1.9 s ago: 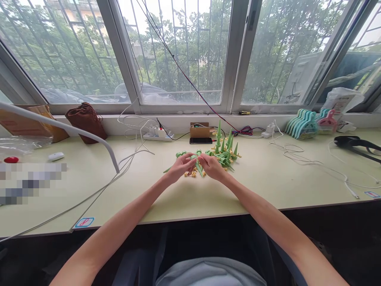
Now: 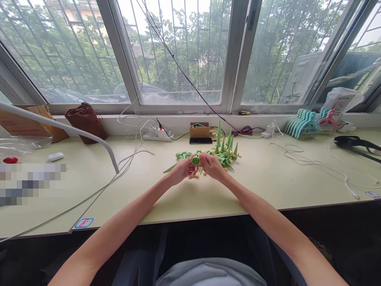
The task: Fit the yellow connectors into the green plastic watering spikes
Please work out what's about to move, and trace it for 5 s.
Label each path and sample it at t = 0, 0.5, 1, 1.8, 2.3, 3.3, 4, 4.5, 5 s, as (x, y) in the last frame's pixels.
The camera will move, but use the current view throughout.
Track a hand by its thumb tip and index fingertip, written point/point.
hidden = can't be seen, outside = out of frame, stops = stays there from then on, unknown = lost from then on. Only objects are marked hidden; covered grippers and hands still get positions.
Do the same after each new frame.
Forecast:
left hand: (196, 155)/(198, 167) (200, 163)/(197, 165) (200, 161)/(199, 162) (200, 160)/(197, 165) (199, 160)/(194, 165) (197, 155)/(198, 172) (200, 165)/(198, 170) (201, 167)/(197, 167) (201, 162)/(196, 161)

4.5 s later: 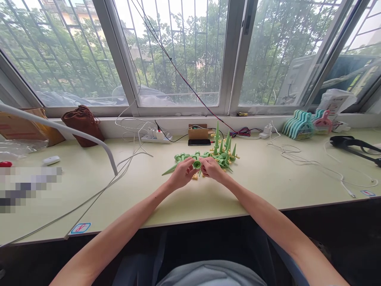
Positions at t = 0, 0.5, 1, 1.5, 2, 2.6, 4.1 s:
green plastic watering spike: (196, 164) (196, 161) (196, 164) (194, 158) (197, 162) (195, 159) (195, 156)
left hand: (200, 168)/(196, 169) (200, 163)/(194, 163) (196, 159)/(197, 168) (199, 166)/(192, 171) (201, 170)/(199, 171) (200, 165)/(195, 172) (197, 163)/(197, 169)

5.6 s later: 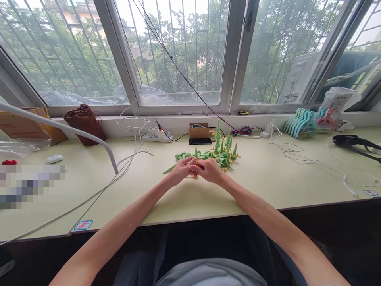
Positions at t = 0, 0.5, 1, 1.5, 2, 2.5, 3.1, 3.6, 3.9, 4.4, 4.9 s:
green plastic watering spike: (196, 155) (195, 155) (195, 155) (195, 155) (196, 157) (194, 173) stops
small yellow connector: hidden hidden hidden hidden hidden (199, 173) (200, 170) (199, 167) (199, 164) (196, 163) (195, 162)
left hand: (196, 159)/(197, 167) (196, 160)/(195, 165) (196, 159)/(197, 166) (197, 158)/(196, 166) (199, 163)/(192, 166) (196, 173)/(189, 173) (196, 169)/(188, 171) (198, 163)/(190, 172) (199, 163)/(195, 167) (197, 161)/(195, 167) (196, 160)/(194, 167)
right hand: (190, 165)/(200, 173) (190, 167)/(198, 173) (190, 166)/(199, 173) (190, 166)/(198, 174) (199, 158)/(202, 165) (200, 164)/(200, 168) (202, 171)/(204, 175) (203, 171)/(202, 172) (200, 165)/(199, 165) (197, 165)/(199, 166) (196, 164)/(197, 165)

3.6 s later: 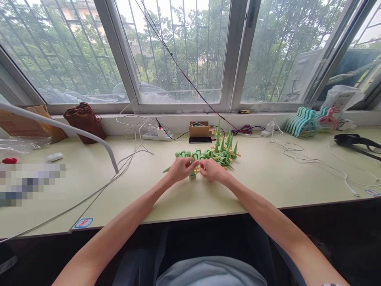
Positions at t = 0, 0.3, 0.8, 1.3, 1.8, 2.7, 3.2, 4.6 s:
green plastic watering spike: (193, 172) (193, 172) (193, 172) (193, 172) (193, 172) (194, 167) (194, 166) (187, 158)
small yellow connector: (199, 166) (199, 162) (196, 161) (195, 160) (196, 160) (200, 158) (199, 158) (196, 160)
left hand: (198, 162)/(191, 170) (200, 162)/(195, 166) (197, 160)/(195, 166) (196, 159)/(194, 165) (196, 159)/(193, 165) (203, 169)/(196, 172) (202, 172)/(199, 172) (197, 157)/(194, 162)
right hand: (203, 169)/(202, 171) (200, 164)/(199, 163) (197, 163)/(199, 165) (196, 163)/(197, 164) (198, 160)/(197, 162) (200, 157)/(199, 161) (200, 157)/(199, 161) (196, 160)/(196, 162)

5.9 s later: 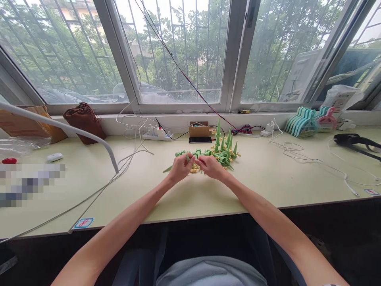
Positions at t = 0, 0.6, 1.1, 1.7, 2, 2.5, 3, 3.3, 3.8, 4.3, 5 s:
right hand: (196, 160)/(203, 168) (198, 158)/(202, 165) (198, 158)/(203, 165) (197, 156)/(205, 167) (198, 155)/(202, 165) (197, 159)/(200, 164) (196, 160)/(197, 162) (197, 160)/(201, 166) (195, 162)/(198, 165) (194, 164)/(197, 165) (195, 165)/(199, 168)

